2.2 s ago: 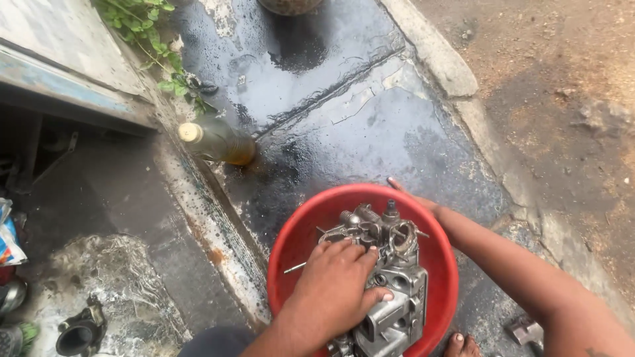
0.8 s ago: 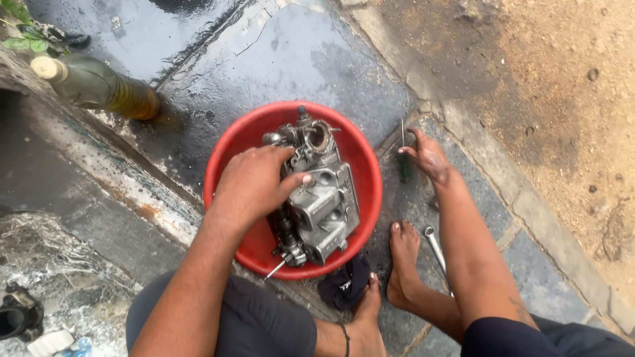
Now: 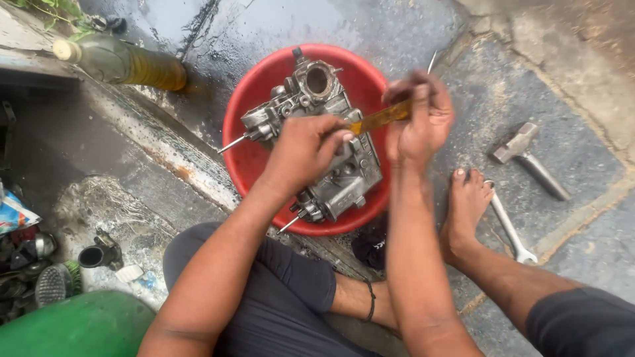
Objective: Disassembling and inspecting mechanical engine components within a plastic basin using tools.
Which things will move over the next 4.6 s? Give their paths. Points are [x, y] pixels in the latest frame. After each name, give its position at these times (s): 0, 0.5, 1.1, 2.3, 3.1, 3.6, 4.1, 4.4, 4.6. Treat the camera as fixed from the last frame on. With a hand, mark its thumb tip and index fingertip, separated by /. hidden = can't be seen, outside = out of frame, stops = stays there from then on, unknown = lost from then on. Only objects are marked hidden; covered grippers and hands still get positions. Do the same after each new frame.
yellow flat scraper blade: [379, 118] [359, 76] [324, 66] [330, 79] [334, 70] [332, 90] [324, 90] [331, 84] [331, 90]
left hand: [348, 136]/[346, 127] [319, 101]/[306, 84] [318, 118]/[297, 63] [316, 115]/[295, 67] [314, 118]/[292, 69] [311, 120]/[294, 74] stops
right hand: [413, 93]/[411, 81] [373, 89]/[357, 71] [352, 76]/[330, 65] [340, 83]/[332, 85] [336, 82]/[341, 83] [337, 87]/[335, 95] [329, 86]/[325, 94] [337, 92]/[340, 91] [336, 94]/[335, 94]

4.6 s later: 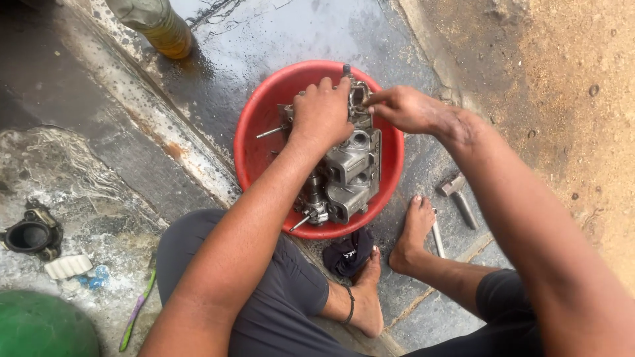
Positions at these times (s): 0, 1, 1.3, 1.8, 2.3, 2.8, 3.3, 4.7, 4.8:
metal engine cylinder head: [340, 154] [353, 157] [357, 159] [359, 154] [360, 151] [358, 155] [355, 148] [341, 150] [341, 154]
yellow flat scraper blade: [365, 103] [369, 101] [373, 94] [379, 83] [401, 71] [377, 71] [391, 64] [366, 76] [366, 78]
left hand: [345, 127]/[341, 78] [343, 126]/[342, 76] [346, 128]/[351, 79] [347, 128]/[348, 77] [347, 126]/[351, 76] [345, 128]/[348, 78] [342, 128]/[343, 77] [336, 133]/[337, 84] [335, 135]/[339, 87]
right hand: [372, 109]/[365, 108] [376, 104]/[367, 93] [383, 105]/[371, 103] [381, 105]/[382, 79] [404, 78]/[405, 71] [391, 73]/[388, 65] [409, 80]/[404, 71] [382, 42]/[377, 70] [396, 35]/[381, 65]

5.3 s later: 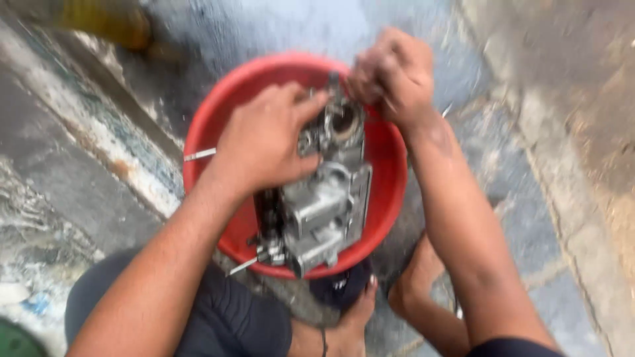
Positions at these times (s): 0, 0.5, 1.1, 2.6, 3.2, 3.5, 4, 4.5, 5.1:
metal engine cylinder head: [319, 186] [316, 192] [315, 189] [313, 188] [298, 190] [295, 190] stops
yellow flat scraper blade: [370, 93] [370, 106] [365, 105] hidden [398, 139] [357, 123] [358, 146] [357, 136] [355, 141]
left hand: [316, 160]/[325, 93] [312, 165]/[321, 101] [312, 164]/[320, 99] [309, 165]/[313, 99] [294, 159]/[303, 96] [292, 159]/[301, 96] [291, 160]/[297, 95] stops
right hand: [402, 57]/[384, 75] [390, 57]/[378, 65] [420, 37]/[407, 38] [359, 47]/[346, 49] [434, 128]/[448, 126] [387, 135]/[404, 135] [350, 160]/[359, 127] [351, 147]/[351, 127] [346, 148]/[347, 129]

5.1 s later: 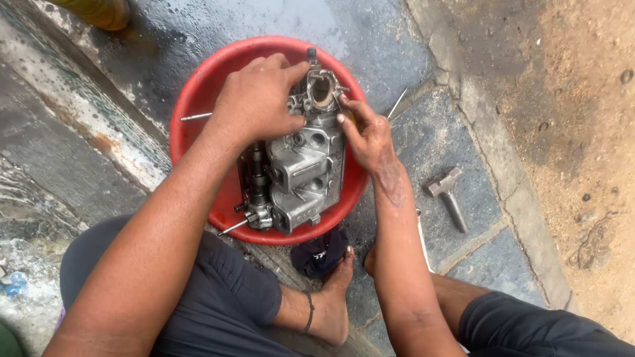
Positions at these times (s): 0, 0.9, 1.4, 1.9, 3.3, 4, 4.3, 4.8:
metal engine cylinder head: [298, 151] [305, 146] [308, 143] [309, 143] [304, 147] [305, 148] [304, 144] [307, 150]
yellow flat scraper blade: [349, 114] [372, 80] [353, 78] [354, 77] [349, 102] [347, 104] [349, 102] [345, 111]
right hand: [341, 120]/[342, 104] [376, 83]/[377, 64] [358, 74]/[355, 75] [369, 67]/[358, 75] [354, 111]/[355, 106] [355, 107]/[350, 99] [357, 113]/[353, 105] [353, 112]/[348, 110]

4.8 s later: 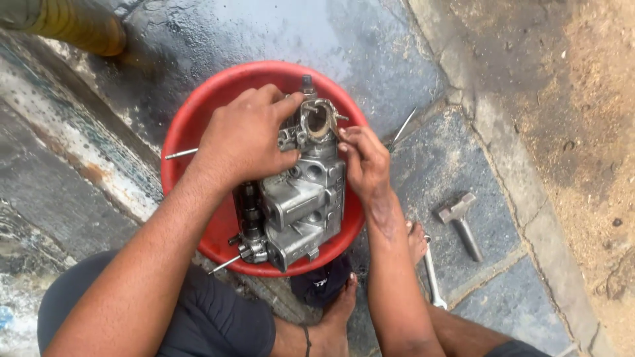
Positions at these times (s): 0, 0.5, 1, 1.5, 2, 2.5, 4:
yellow flat scraper blade: [339, 136] [337, 129] [338, 128] [364, 106] [340, 98] [341, 103] [369, 91]
right hand: [348, 138]/[343, 135] [341, 134]/[343, 134] [346, 133]/[346, 132] [377, 102]/[366, 108] [343, 90]/[339, 98] [351, 96]/[339, 102] [380, 83]/[375, 84]

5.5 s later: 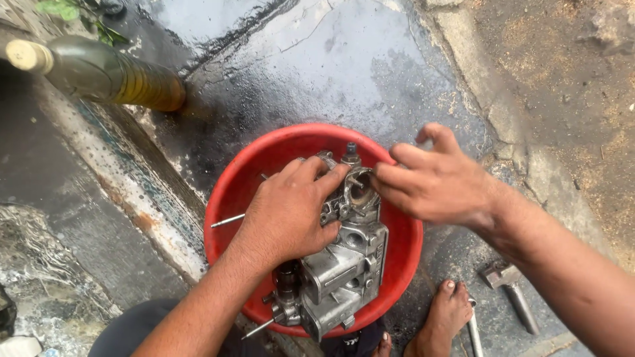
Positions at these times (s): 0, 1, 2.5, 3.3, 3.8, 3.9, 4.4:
metal engine cylinder head: [335, 253] [319, 263] stops
yellow flat scraper blade: [369, 176] [366, 191] [353, 203] [351, 197] [352, 194] [350, 193] [359, 197]
left hand: [337, 229]/[343, 167] [326, 230]/[334, 171] [326, 223]/[336, 168] stops
right hand: [388, 196]/[381, 181] [390, 204]/[373, 192] [374, 223]/[351, 199] [363, 217]/[350, 199] [361, 216]/[349, 191] [359, 212]/[349, 190] [362, 204]/[361, 185]

